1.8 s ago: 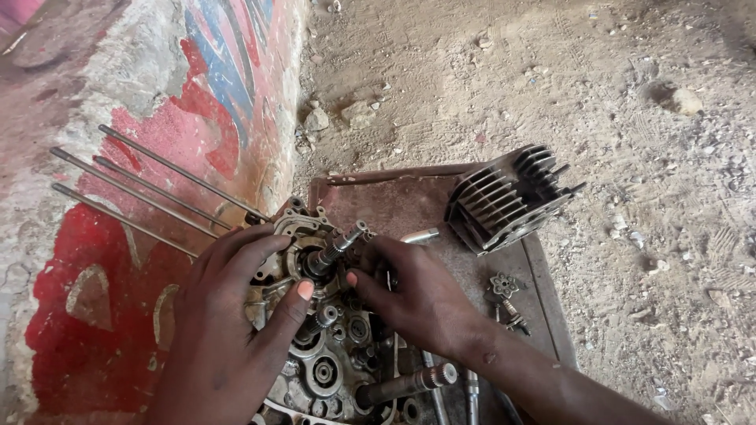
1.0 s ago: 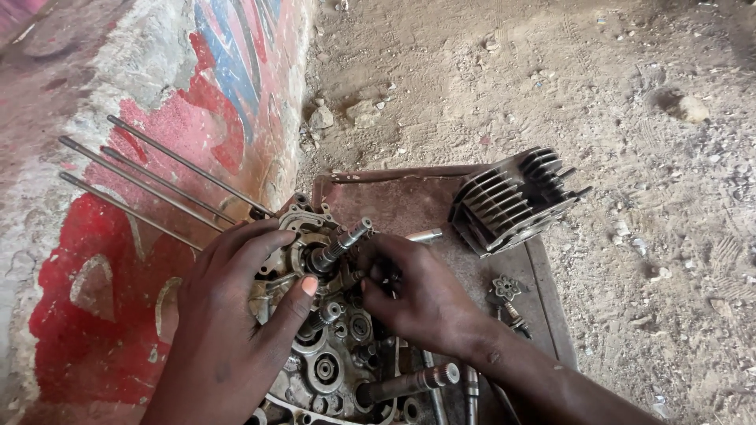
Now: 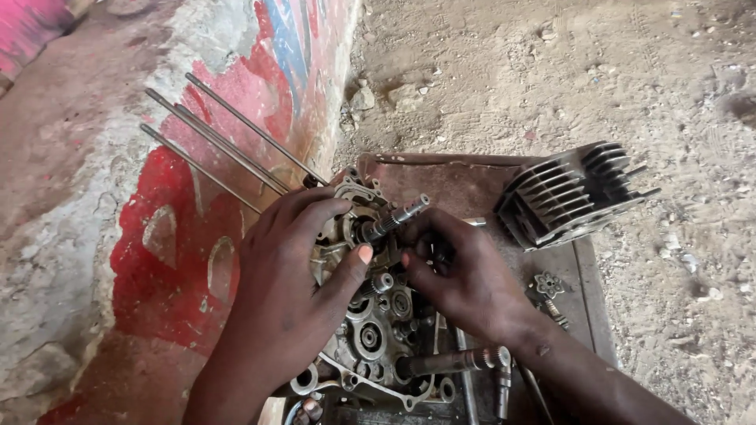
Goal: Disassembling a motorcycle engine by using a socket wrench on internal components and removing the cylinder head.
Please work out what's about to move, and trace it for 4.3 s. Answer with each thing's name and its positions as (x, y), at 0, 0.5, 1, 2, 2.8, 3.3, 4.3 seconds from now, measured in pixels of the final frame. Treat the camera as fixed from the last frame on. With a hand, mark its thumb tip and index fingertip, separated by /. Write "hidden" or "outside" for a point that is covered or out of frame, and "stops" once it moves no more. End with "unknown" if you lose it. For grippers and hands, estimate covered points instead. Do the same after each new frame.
right hand: (403, 259)/(405, 254) (407, 257)/(410, 251) (410, 262)/(404, 254) (407, 258)/(406, 257) (401, 258)/(413, 257) (401, 254)/(420, 265) (403, 256)/(419, 267)

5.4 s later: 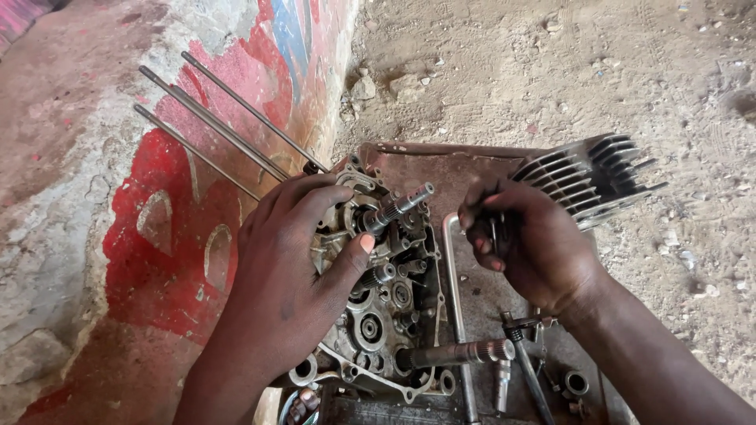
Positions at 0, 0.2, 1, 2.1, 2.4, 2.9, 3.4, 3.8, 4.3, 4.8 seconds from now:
L-shaped socket wrench: (457, 316) (457, 316) (457, 316) (457, 316) (459, 307) (516, 288) (596, 220) (693, 113) (684, 106) (687, 100)
left hand: (365, 243)/(354, 197) (363, 242)/(355, 198) (363, 248)/(354, 202) (364, 246)/(360, 209) (366, 250)/(362, 211) (364, 247)/(359, 209) (365, 249)/(357, 211) (364, 251)/(354, 210) (364, 251)/(354, 212) (360, 251)/(348, 207)
right hand: (490, 209)/(475, 214) (477, 248)/(471, 256) (525, 285)/(502, 292) (443, 281)/(456, 287) (446, 290)/(463, 285) (457, 259)/(476, 278) (572, 141)/(566, 187) outside/(698, 97) outside/(711, 87) outside/(713, 93)

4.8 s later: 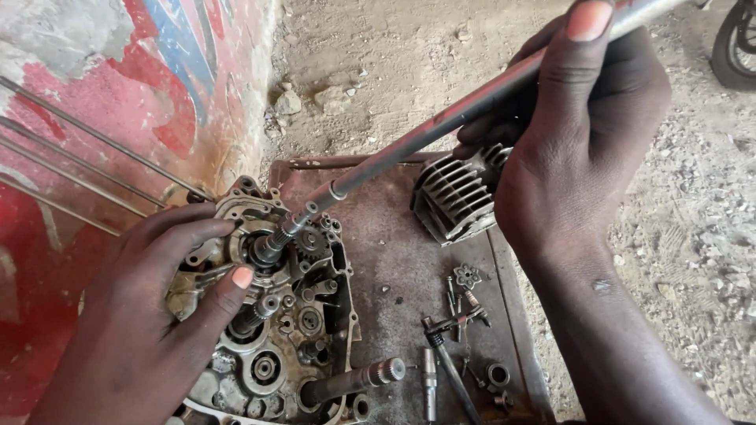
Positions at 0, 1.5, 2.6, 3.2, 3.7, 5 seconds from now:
L-shaped socket wrench: (502, 86) (549, 78) (526, 66) (506, 80) (507, 94) (469, 85)
right hand: (598, 6)/(520, 78) (540, 34)/(534, 90) (501, 57)/(487, 67) (518, 54)/(498, 78) (515, 49)/(512, 102) (479, 56)/(480, 55)

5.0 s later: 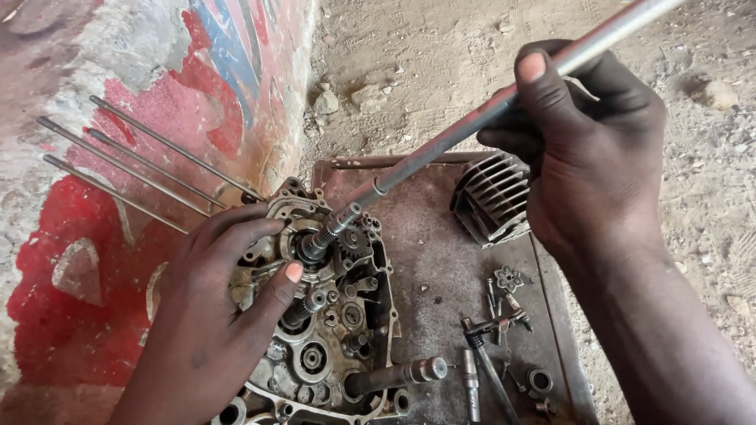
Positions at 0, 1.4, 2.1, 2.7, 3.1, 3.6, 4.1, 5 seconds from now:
L-shaped socket wrench: (520, 89) (537, 85) (528, 88) (544, 87) (530, 71) (532, 81) (539, 73) (546, 87)
right hand: (531, 58)/(531, 56) (536, 72)/(522, 69) (549, 83)/(523, 83) (557, 91)/(520, 80) (544, 77)/(518, 74) (504, 95)/(508, 85) (506, 100)/(504, 76) (485, 128)/(487, 90)

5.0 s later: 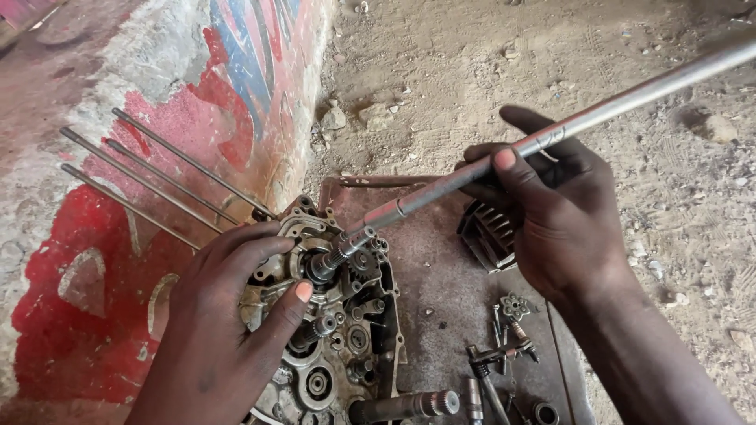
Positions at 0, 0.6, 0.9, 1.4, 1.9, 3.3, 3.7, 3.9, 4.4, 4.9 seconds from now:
L-shaped socket wrench: (567, 128) (567, 123) (577, 121) (595, 148) (569, 148) (412, 340) (407, 362) stops
right hand: (500, 160)/(502, 122) (496, 151)/(502, 147) (498, 173)/(499, 107) (511, 193)/(503, 121) (483, 163)/(480, 176) (412, 318)/(420, 337) (350, 251)/(355, 237) (346, 246)/(343, 238) (344, 241)/(333, 226) (340, 240)/(336, 227)

